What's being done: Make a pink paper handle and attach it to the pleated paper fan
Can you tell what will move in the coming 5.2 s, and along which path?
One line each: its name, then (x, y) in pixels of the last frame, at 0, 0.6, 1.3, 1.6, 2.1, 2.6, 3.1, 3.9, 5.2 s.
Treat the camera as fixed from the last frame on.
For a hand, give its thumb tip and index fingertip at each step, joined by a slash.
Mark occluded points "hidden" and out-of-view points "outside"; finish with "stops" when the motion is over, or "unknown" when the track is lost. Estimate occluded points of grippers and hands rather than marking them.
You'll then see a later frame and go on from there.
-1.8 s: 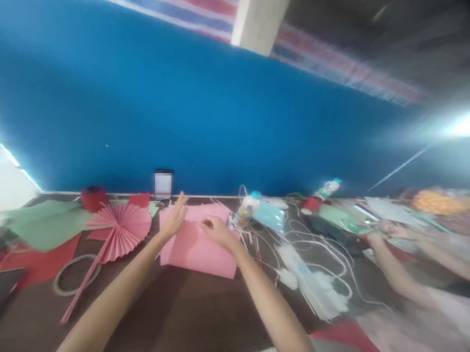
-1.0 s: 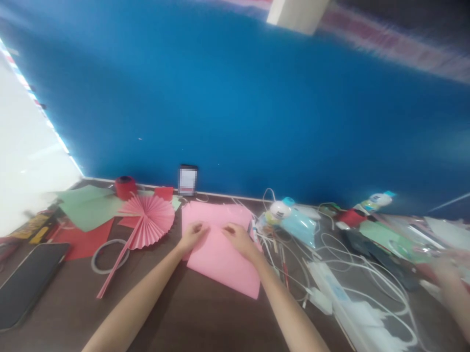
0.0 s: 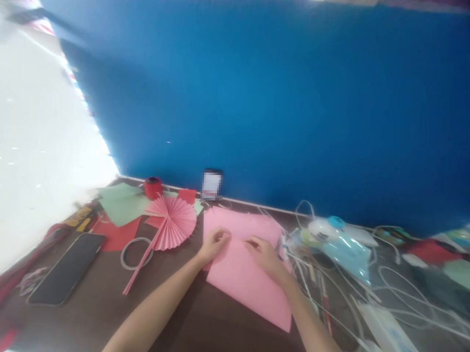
pink paper sheet: (247, 279) (245, 277) (244, 282) (244, 281) (248, 286) (247, 287) (239, 274) (237, 276) (242, 270)
left hand: (230, 234)/(229, 235) (230, 237)/(230, 237) (230, 237)/(229, 240) (230, 237)/(229, 242) (233, 246)/(234, 246) (230, 247)/(231, 250) (223, 237)/(223, 239) (235, 241)/(236, 247) (236, 239)/(237, 243)
right hand: (244, 242)/(240, 242) (246, 244)/(242, 245) (246, 246)/(242, 247) (247, 247)/(243, 247) (248, 252)/(244, 253) (247, 252)/(242, 253) (252, 252)/(246, 250) (250, 252)/(241, 250) (278, 254)/(279, 246)

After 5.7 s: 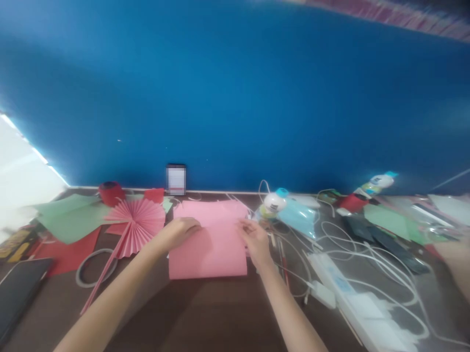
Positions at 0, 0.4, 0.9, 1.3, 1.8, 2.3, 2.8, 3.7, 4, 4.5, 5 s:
pink paper sheet: (209, 250) (213, 257) (203, 239) (200, 244) (200, 248) (203, 240) (207, 236) (205, 239) stops
black-handled scissors: hidden hidden hidden (241, 233) (241, 233) (241, 233) (240, 230) (243, 223) stops
left hand: (197, 225)/(201, 230) (200, 228)/(203, 236) (190, 222)/(190, 227) (183, 225)/(186, 228) (191, 233)/(196, 221) (200, 234)/(197, 219) (222, 251)/(205, 222) (215, 243)/(205, 222) (216, 243)/(205, 222) (216, 242)/(205, 222) (212, 241)/(205, 222)
right hand: (237, 226)/(239, 219) (236, 226)/(237, 221) (216, 219)/(209, 215) (200, 228)/(192, 221) (205, 233)/(197, 224) (224, 258)/(217, 244) (230, 249)/(223, 240) (221, 261)/(218, 245) (217, 275)/(210, 260) (206, 303)/(195, 282) (207, 308)/(197, 282)

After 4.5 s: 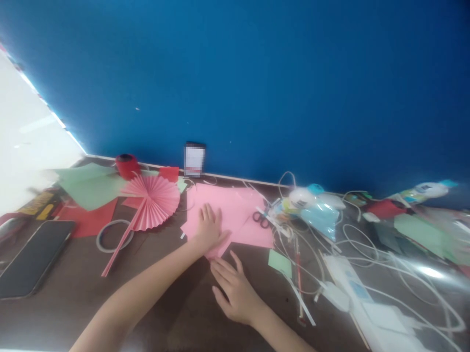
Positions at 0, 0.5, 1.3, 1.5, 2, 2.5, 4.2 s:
pink paper sheet: (216, 224) (216, 225) (217, 225) (222, 215) stops
left hand: (228, 230)/(219, 208) (224, 228)/(218, 208) (212, 223)/(216, 214) (217, 238)/(222, 231) (212, 231)/(219, 225) (209, 233)/(211, 233) (181, 225)/(185, 228)
right hand: (217, 287)/(207, 266) (217, 291)/(209, 266) (227, 228)/(230, 238) (227, 224)/(231, 236) (229, 232)/(222, 226) (222, 234)/(223, 239) (248, 233)/(238, 235)

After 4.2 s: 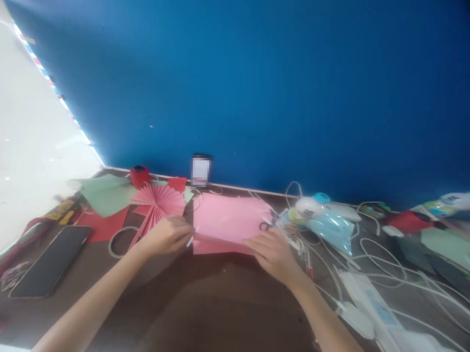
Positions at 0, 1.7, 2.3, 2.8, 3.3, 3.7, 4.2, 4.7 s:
pink paper sheet: (228, 222) (208, 241) (200, 237) (204, 238) (204, 220) (208, 219) stops
black-handled scissors: (269, 225) (268, 226) (266, 226) (263, 236) (269, 246) (235, 273) (226, 260) (228, 266)
left hand: (187, 232)/(191, 235) (202, 240)/(188, 249) (151, 210)/(150, 207) (163, 239)/(180, 234) (191, 242)/(201, 235) (201, 242)/(209, 232) (204, 247)/(212, 237) (211, 255)/(218, 252)
right hand: (254, 243)/(243, 245) (261, 225)/(265, 231) (262, 226)/(266, 229) (261, 239)/(258, 235) (266, 245)/(265, 247) (238, 264)/(234, 290) (230, 254)/(222, 271) (235, 258)/(226, 282)

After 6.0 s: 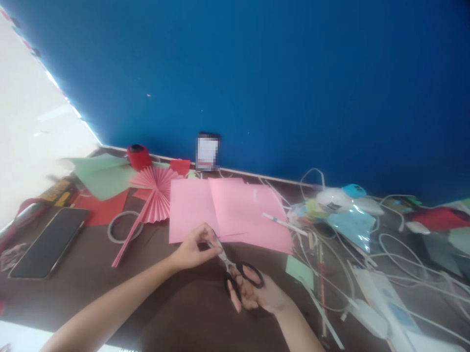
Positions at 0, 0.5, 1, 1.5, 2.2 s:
black-handled scissors: (234, 267) (235, 266) (236, 260) (237, 259) (247, 263)
left hand: (220, 249)/(210, 241) (208, 226)/(202, 225) (174, 207)/(180, 196) (204, 241)/(211, 234) (206, 239)/(207, 238)
right hand: (242, 262)/(232, 283) (244, 262)/(232, 285) (243, 254)/(231, 276) (243, 252)/(236, 277) (250, 258)/(247, 274)

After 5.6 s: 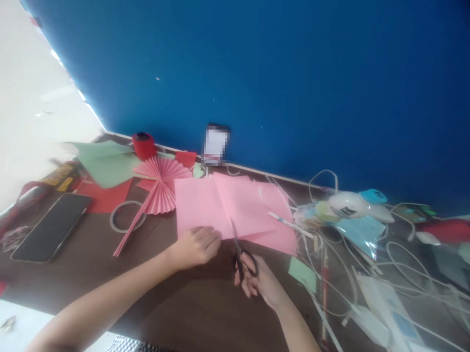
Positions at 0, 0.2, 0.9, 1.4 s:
left hand: (219, 253)/(222, 252) (239, 274)/(242, 277) (213, 227)/(219, 225) (213, 228)/(223, 224)

